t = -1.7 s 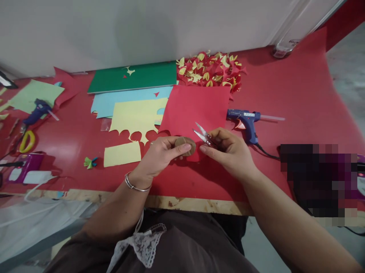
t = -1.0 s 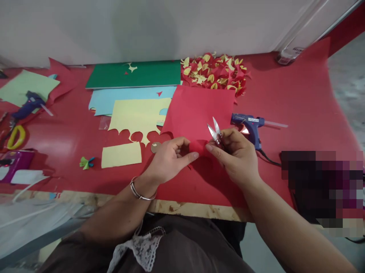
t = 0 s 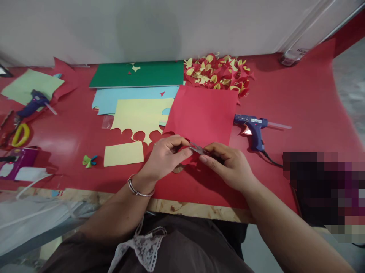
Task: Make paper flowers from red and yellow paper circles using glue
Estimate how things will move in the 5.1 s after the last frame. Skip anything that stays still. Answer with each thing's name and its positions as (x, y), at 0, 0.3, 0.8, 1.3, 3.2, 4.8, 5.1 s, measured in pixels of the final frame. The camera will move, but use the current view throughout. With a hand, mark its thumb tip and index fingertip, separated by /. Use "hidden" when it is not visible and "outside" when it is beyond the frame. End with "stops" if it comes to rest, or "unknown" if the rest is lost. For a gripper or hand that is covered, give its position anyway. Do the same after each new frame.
thread snips: (202, 152) (203, 151) (202, 151) (209, 144) (210, 145) (204, 145) (204, 145)
small cardboard circle: (159, 147) (159, 147) (159, 147) (159, 147) (138, 144) (207, 141) (221, 133)
yellow sheet with scalloped cutouts: (140, 117) (140, 117) (140, 117) (140, 117) (140, 117) (93, 47) (154, 77)
left hand: (195, 151)/(191, 153) (196, 150)/(192, 153) (196, 152)/(191, 154) (165, 136)/(168, 135) (147, 149)/(142, 135) (105, 76)/(93, 61) unknown
right hand: (198, 156)/(202, 160) (199, 156)/(203, 161) (199, 156)/(202, 162) (203, 148)/(210, 152) (205, 146)/(215, 148) (213, 139)/(211, 144) (227, 133)/(225, 137)

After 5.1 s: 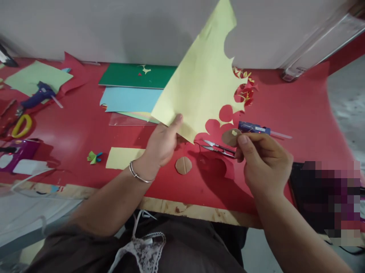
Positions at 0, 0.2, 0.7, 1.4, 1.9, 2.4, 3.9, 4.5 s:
thread snips: (218, 149) (218, 149) hidden hidden hidden (211, 143) (208, 151) (213, 152)
small cardboard circle: (232, 137) (217, 137) (200, 145) (201, 140) (204, 141) (199, 137) (198, 132) (204, 138)
yellow sheet with scalloped cutouts: (173, 79) (205, 98) (203, 116) (201, 103) (201, 109) (198, 90) (169, 106) (174, 119)
right hand: (238, 137)/(234, 141) (224, 135)/(221, 141) (205, 143)/(206, 147) (208, 139)/(209, 149) (208, 139)/(210, 150) (215, 140)/(213, 146) (207, 160)/(210, 150) (212, 157)/(211, 149)

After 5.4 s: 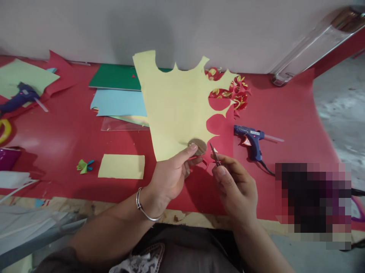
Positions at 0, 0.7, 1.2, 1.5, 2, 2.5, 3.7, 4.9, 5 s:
thread snips: (216, 157) (215, 164) (216, 164) (217, 165) (217, 165) (217, 166) (218, 167) (221, 171) (221, 171)
small cardboard circle: (197, 147) (199, 153) (200, 155) (201, 156) (200, 157) (202, 159) (200, 158) (202, 166) (200, 163)
yellow sheet with scalloped cutouts: (177, 106) (202, 108) (211, 103) (220, 107) (243, 115) (253, 126) (220, 129) (219, 146) (218, 142)
left hand: (200, 142)/(197, 145) (204, 149)/(201, 152) (207, 150)/(203, 150) (210, 152)/(202, 153) (213, 159)/(197, 142) (209, 158)/(198, 136) (205, 159)/(196, 140) (210, 170)/(205, 136) (210, 168)/(202, 135)
right hand: (216, 167)/(211, 158) (216, 171)/(211, 162) (217, 170)/(212, 163) (220, 171)/(214, 165) (220, 170)/(214, 164) (221, 173)/(215, 166) (221, 173)/(214, 167) (224, 177)/(217, 173) (225, 178)/(219, 172)

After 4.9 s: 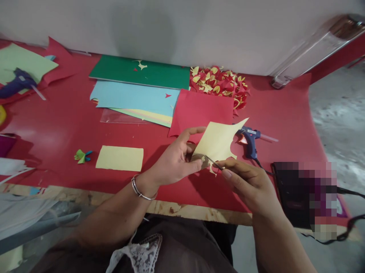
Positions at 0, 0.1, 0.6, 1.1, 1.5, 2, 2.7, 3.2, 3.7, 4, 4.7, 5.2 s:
thread snips: (217, 165) (218, 165) (211, 155) (223, 150) (215, 158) (218, 161) (220, 161) (220, 162) (221, 163) (222, 164) (219, 164) (219, 165)
small cardboard circle: (200, 160) (198, 157) (201, 159) (207, 157) (195, 145) (200, 150) (202, 152) (202, 154) (204, 157) (203, 156) (201, 153) (202, 160)
yellow sheet with scalloped cutouts: (217, 141) (217, 137) (219, 136) (221, 133) (213, 130) (228, 139) (234, 142) (237, 149) (236, 158) (240, 159) (233, 148) (236, 152)
left hand: (208, 164)/(205, 131) (207, 162)/(202, 130) (216, 170)/(208, 141) (216, 160)/(211, 156) (204, 143)/(198, 146) (214, 152)/(203, 153) (216, 155)/(208, 153) (212, 157)/(207, 145) (212, 160)/(208, 141) (214, 161)/(207, 141) (210, 157)/(199, 153) (214, 167)/(204, 161)
right hand: (220, 170)/(214, 167) (221, 172)/(216, 167) (207, 163)/(211, 161) (212, 159)/(215, 160) (213, 167)/(208, 167) (221, 166)/(211, 172) (222, 165)/(213, 174) (223, 167)/(214, 175) (224, 167)/(218, 178) (227, 169)/(219, 176) (221, 170)/(217, 178) (221, 171)/(220, 180)

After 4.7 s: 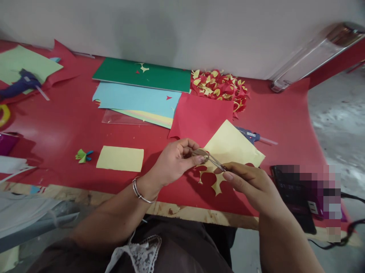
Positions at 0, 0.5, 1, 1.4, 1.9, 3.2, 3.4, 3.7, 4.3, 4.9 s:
thread snips: (218, 165) (218, 166) (218, 169) (215, 169) (216, 151) (212, 164) (225, 169) (238, 171) stops
small cardboard circle: (200, 155) (201, 161) (202, 164) (201, 166) (195, 149) (173, 149) stops
yellow sheet with scalloped cutouts: (233, 150) (235, 154) (235, 154) (233, 158) (238, 174) (238, 174) (238, 162) (247, 155) (198, 116) (198, 115)
yellow paper circle: hidden hidden hidden hidden (198, 156) (186, 160) stops
left hand: (209, 159)/(199, 154) (213, 169)/(203, 163) (213, 173)/(202, 166) (210, 175)/(202, 168) (205, 151)/(195, 151) (202, 124)/(194, 111) (216, 141)/(213, 130) (215, 140)/(212, 138) (173, 121)/(173, 119) (172, 112)/(174, 111)
right hand: (220, 172)/(216, 180) (220, 172)/(219, 182) (221, 174)/(221, 183) (219, 174)/(216, 181) (214, 155)/(213, 157) (212, 168)/(212, 166) (222, 175)/(223, 172) (233, 178)/(236, 176) stops

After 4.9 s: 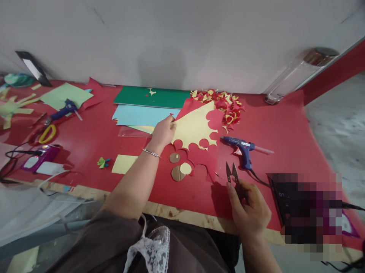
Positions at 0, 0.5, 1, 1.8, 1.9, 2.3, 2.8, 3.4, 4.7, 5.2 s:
thread snips: (233, 177) (229, 175) (220, 174) (220, 174) (220, 173) (220, 170) (215, 158) stops
yellow sheet with scalloped cutouts: (195, 128) (153, 88) (151, 91) (148, 98) stops
red paper sheet: (200, 136) (162, 85) (160, 87) (158, 91) stops
red paper circle: hidden hidden hidden (189, 155) (193, 145) (204, 158) (205, 162) stops
left hand: (174, 126)/(175, 125) (148, 102)/(143, 102) unknown
right hand: (229, 184)/(233, 183) (225, 181)/(230, 180) (220, 180)/(223, 176) (222, 179)/(224, 176) (223, 178)/(225, 176) (218, 176)/(217, 166) (210, 165)/(209, 168) (208, 165)/(211, 164) (209, 165)/(211, 172) (210, 166)/(211, 171)

